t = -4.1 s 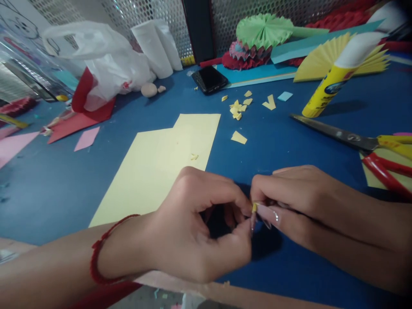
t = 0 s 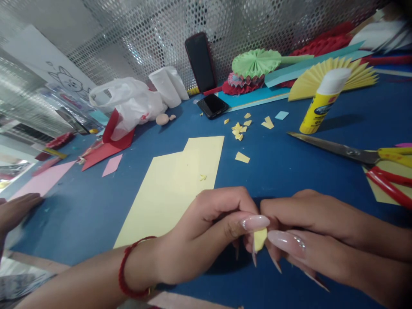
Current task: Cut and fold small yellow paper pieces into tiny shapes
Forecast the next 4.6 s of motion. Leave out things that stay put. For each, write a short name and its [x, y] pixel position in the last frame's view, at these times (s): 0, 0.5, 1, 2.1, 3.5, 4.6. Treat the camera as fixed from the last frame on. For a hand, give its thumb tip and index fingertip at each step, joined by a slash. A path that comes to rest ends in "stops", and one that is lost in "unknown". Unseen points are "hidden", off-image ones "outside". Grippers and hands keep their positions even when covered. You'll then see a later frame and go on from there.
small folded yellow paper piece: [260, 239] [262, 237] [261, 234] [253, 218] [265, 220] [266, 239]
left hand: [272, 215]/[249, 244] [262, 217]/[254, 245] [260, 216]/[254, 242] [266, 221]/[253, 235] [277, 217]/[255, 239] [265, 261]/[251, 263]
right hand: [273, 238]/[262, 239] [263, 224]/[264, 245] [264, 229]/[267, 247] [255, 234]/[280, 260] [274, 258]/[268, 229] [278, 250]/[285, 263]

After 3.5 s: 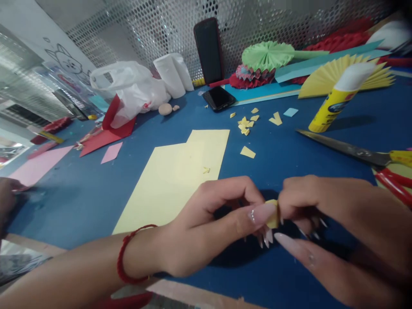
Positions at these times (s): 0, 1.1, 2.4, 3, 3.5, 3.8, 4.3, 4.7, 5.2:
small folded yellow paper piece: [273, 215] [274, 234] [272, 236] [273, 237] [273, 238] [273, 237] [273, 238] [272, 237] [273, 242]
left hand: [291, 211]/[263, 233] [272, 255]/[257, 256] [269, 261]/[256, 259] [270, 262]/[256, 261] [276, 263]/[256, 261] [272, 258]/[256, 259] [264, 260]/[257, 261] [267, 263]/[257, 263] [261, 266]/[257, 262]
right hand: [279, 252]/[274, 224] [285, 245]/[294, 259] [278, 249]/[282, 262] [289, 250]/[288, 265] [282, 253]/[285, 265] [282, 253]/[282, 260] [284, 252]/[289, 263] [279, 252]/[286, 260] [279, 253]/[290, 262]

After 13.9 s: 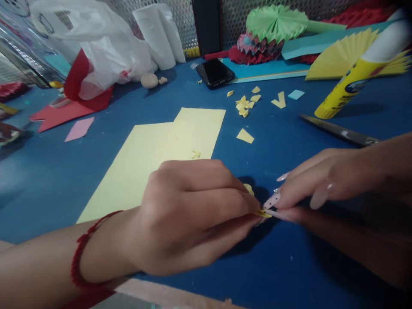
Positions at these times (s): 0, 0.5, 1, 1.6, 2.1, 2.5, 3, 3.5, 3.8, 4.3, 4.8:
small folded yellow paper piece: [265, 214] [262, 205] [263, 215] [263, 153] [263, 108] stops
small round yellow paper cutout: [248, 189] [248, 189] [248, 189] [248, 189] [248, 189] [246, 201] [255, 196] [262, 201] [264, 202] [262, 204] [259, 212]
left hand: [253, 222]/[256, 222] [259, 208]/[272, 219] [258, 218]/[258, 224] [266, 124]/[252, 131] outside [260, 143]/[238, 159] [268, 209]/[238, 196] [261, 207]/[241, 204] [267, 222]/[242, 209] [266, 219]/[243, 210] [260, 209]/[243, 209]

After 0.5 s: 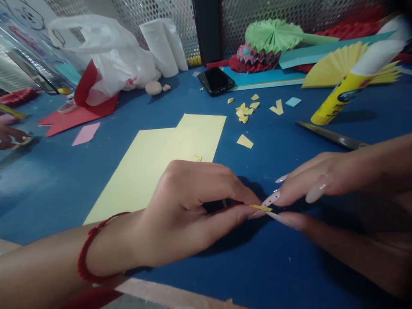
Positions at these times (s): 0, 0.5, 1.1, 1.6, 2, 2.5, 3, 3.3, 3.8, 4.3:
small folded yellow paper piece: [262, 208] [263, 218] [262, 157] [262, 114] stops
small round yellow paper cutout: [246, 202] [246, 202] [246, 202] [246, 202] [246, 204] [254, 199] [260, 203] [262, 204] [260, 206] [258, 213]
left hand: [258, 210]/[270, 220] [257, 220]/[257, 225] [264, 131]/[251, 138] outside/[210, 9] [258, 149]/[238, 163] [267, 211]/[239, 199] [259, 209]/[241, 206] [265, 223]/[242, 210] [265, 220]/[243, 212] [259, 211]/[243, 212]

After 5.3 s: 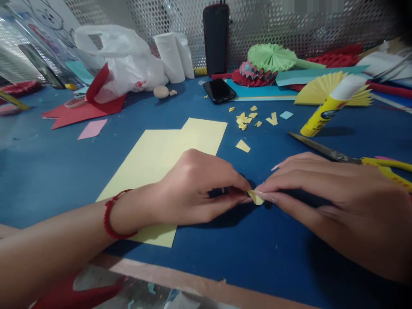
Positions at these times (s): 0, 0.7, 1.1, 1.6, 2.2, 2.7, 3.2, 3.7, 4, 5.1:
small round yellow paper cutout: [256, 197] [258, 186] [256, 175] [258, 178] [257, 174] [259, 179] [258, 184] [261, 195] [260, 197] [259, 183]
left hand: [247, 197]/[255, 201] [246, 191]/[255, 197] [246, 179]/[251, 186] [249, 182]/[257, 187] [248, 181]/[255, 185] [249, 185]/[259, 188] [251, 184]/[265, 192] [251, 200]/[262, 208] [249, 204]/[261, 211] [253, 189]/[256, 193]
right hand: [270, 180]/[260, 195] [271, 180]/[271, 181] [275, 174]/[272, 180] [277, 173]/[265, 186] [273, 175]/[270, 182] [272, 176]/[268, 188] [270, 185]/[266, 195] [273, 190]/[268, 206] [274, 190]/[274, 211] [269, 183]/[263, 197]

